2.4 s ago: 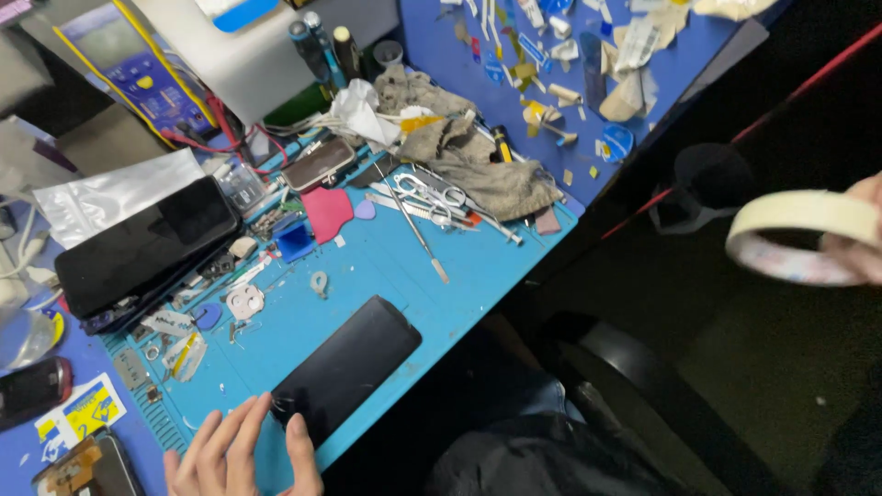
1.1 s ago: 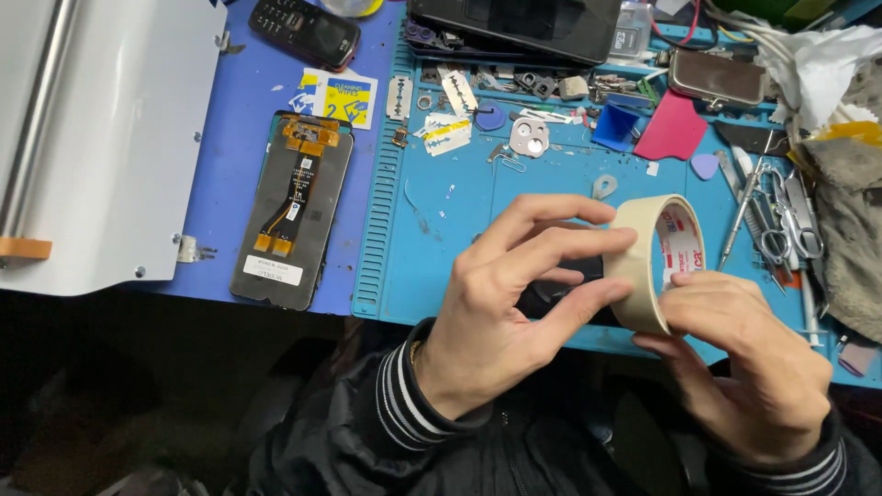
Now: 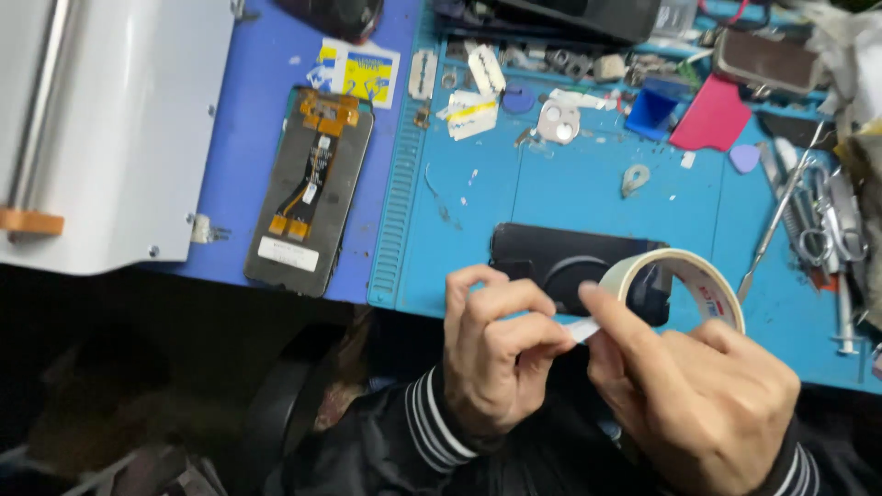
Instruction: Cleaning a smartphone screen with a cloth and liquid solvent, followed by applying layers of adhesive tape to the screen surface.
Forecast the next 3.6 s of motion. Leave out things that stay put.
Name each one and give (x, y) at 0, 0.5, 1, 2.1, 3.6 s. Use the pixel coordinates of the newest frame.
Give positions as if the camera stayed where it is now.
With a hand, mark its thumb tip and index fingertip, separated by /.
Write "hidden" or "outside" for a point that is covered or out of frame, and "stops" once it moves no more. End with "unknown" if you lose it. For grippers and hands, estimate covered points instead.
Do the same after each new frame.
roll of masking tape: (675, 303) (685, 307) (689, 319) (671, 317) (770, 316)
strip of masking tape: (583, 329) (587, 320) (589, 309) (560, 310) (596, 299)
left hand: (570, 331)/(549, 325) (578, 318)/(574, 304) (575, 308)/(575, 301) (518, 296)/(508, 289) (495, 268)/(480, 276)
right hand: (603, 333)/(596, 287) (605, 329)/(610, 293) (596, 332)/(602, 281) (624, 349)/(606, 307) (750, 367)/(708, 317)

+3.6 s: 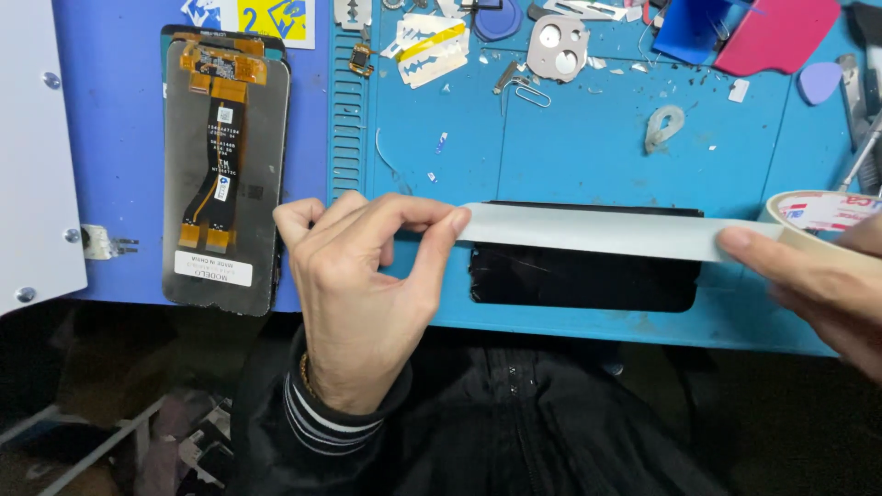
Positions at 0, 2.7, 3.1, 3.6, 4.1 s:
roll of masking tape: (824, 231) (787, 252) (795, 252) (787, 255) (781, 261)
strip of masking tape: (604, 231) (587, 248) (601, 230) (598, 229) (593, 233)
left hand: (465, 218)/(442, 233) (443, 233)/(438, 220) (466, 199)/(450, 176) (475, 199)/(451, 165) (474, 202)/(448, 166)
right hand: (780, 289)/(741, 235) (733, 292)/(705, 239) (757, 300)/(725, 256) (761, 304)/(713, 241) (758, 303)/(716, 253)

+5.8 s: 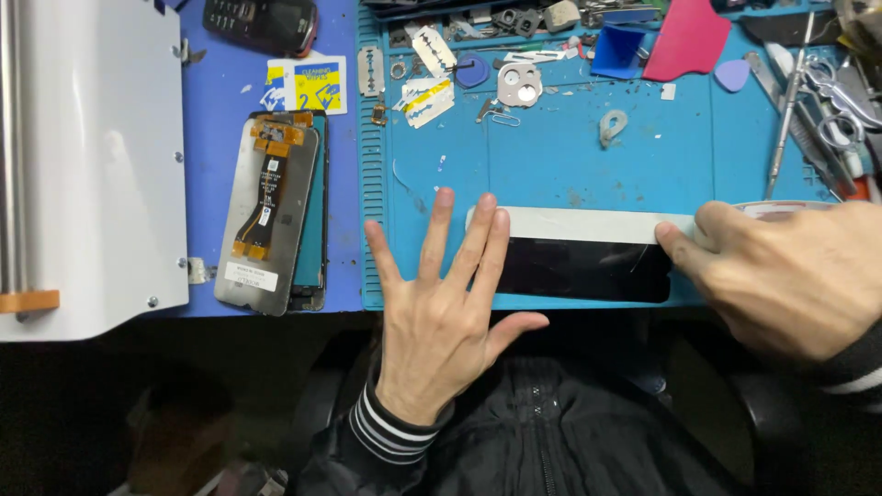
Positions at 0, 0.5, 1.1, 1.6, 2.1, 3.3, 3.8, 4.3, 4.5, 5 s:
roll of masking tape: (774, 223) (790, 226) (796, 219) hidden hidden (862, 270) (859, 260) (694, 350) (702, 350) (727, 316)
strip of masking tape: (579, 225) (573, 229) (587, 226) (588, 222) (596, 216) (577, 240) stops
strip of masking tape: hidden hidden hidden hidden hidden hidden hidden (594, 330) (575, 335) (555, 300)
left hand: (546, 312)/(503, 212) (665, 363)/(629, 222) (698, 351)/(682, 222) (695, 353)/(685, 214) (682, 226)/(705, 183) (687, 207)/(751, 140) (750, 265)/(734, 257) (581, 325)/(558, 339) (523, 325)/(502, 340) (469, 289)/(446, 309)
right hand: (720, 275)/(660, 217) (707, 269)/(691, 228) (699, 247)/(742, 224) (725, 231)/(748, 209) (719, 230)/(733, 199) (746, 309)/(737, 255) (731, 310)/(736, 229) (665, 404)/(660, 320) (655, 394)/(671, 340) (695, 369)/(713, 309)

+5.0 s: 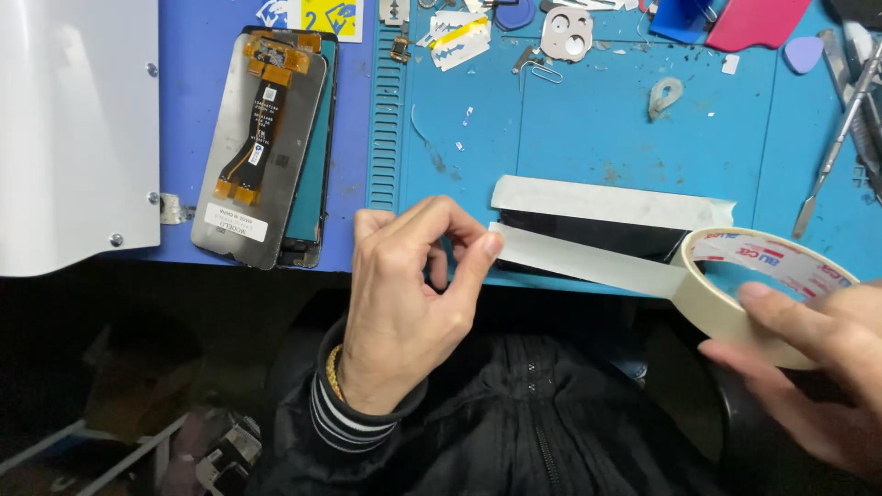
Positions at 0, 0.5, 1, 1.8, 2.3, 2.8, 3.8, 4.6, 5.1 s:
roll of masking tape: (765, 296) (807, 291) (798, 268) (789, 271) (785, 275) (781, 272) (783, 265) (826, 264) (848, 251)
strip of masking tape: (586, 262) (608, 264) (609, 250) (609, 245) (607, 245) (603, 243) (601, 240) (618, 249) (633, 250)
left hand: (500, 238)/(472, 259) (485, 238)/(459, 258) (488, 227)/(467, 246) (497, 221)/(474, 238) (497, 226)/(475, 243) (497, 229)/(474, 243) (501, 229)/(471, 240) (571, 334)/(549, 235) (682, 355)/(709, 244)
right hand: (717, 348)/(753, 287) (776, 319)/(764, 255) (748, 338)/(723, 303) (748, 312)/(728, 286) (770, 294)/(704, 267) (771, 294)/(697, 252) (741, 302)/(679, 250) (749, 309)/(688, 234) (763, 317)/(745, 233)

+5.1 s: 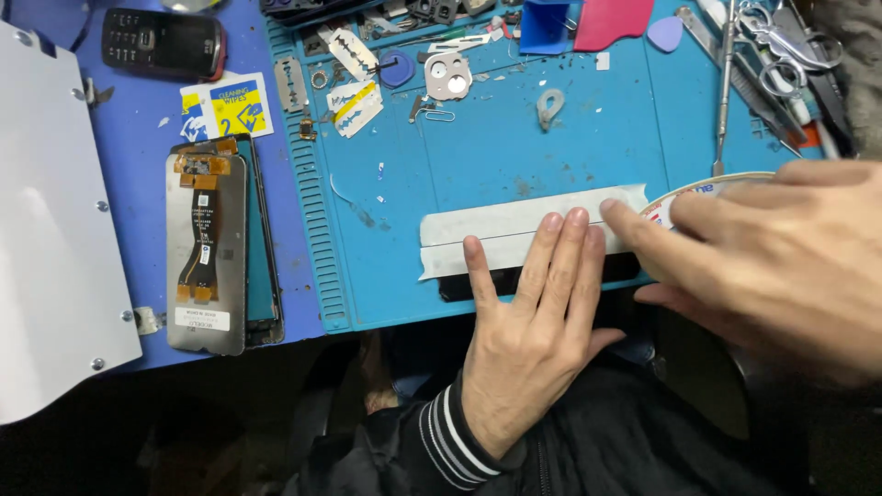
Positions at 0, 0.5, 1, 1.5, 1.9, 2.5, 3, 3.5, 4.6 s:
roll of masking tape: (719, 207) (729, 220) hidden hidden hidden hidden (776, 213) (786, 284) (715, 259)
left hand: (613, 335)/(593, 229) (621, 315)/(615, 219) (615, 286)/(626, 212) (611, 287)/(628, 212) (638, 279)/(612, 215) (646, 222)/(649, 210) (634, 227)/(643, 215) (617, 239)/(640, 186) (535, 290)/(515, 304)
right hand: (668, 283)/(633, 210) (677, 279)/(707, 246) (663, 251)/(694, 218) (689, 231)/(714, 213) (677, 229)/(696, 216) (673, 242)/(689, 218) (698, 274)/(690, 254) (718, 293)/(705, 231) (665, 319)/(674, 260)

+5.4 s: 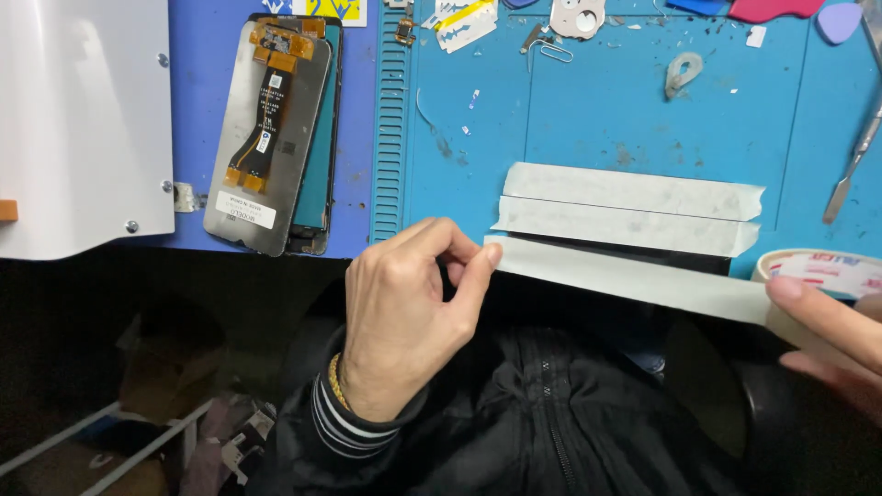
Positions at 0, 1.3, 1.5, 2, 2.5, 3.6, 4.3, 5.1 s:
roll of masking tape: (824, 295) (816, 283) (814, 284) (811, 287) (813, 290) (809, 291) (814, 283) (828, 278)
left hand: (496, 246)/(467, 267) (497, 243)/(469, 262) (498, 244)/(470, 263) (499, 253)/(470, 268) (499, 257)/(469, 273) (501, 256)/(470, 272) (510, 254)/(469, 264) (579, 333)/(583, 257)
right hand: (785, 337)/(773, 289) (764, 313)/(728, 268) (756, 317)/(718, 271) (762, 311)/(703, 272) (760, 321)/(706, 274) (775, 325)/(708, 280) (767, 323)/(702, 270) (782, 320)/(706, 259)

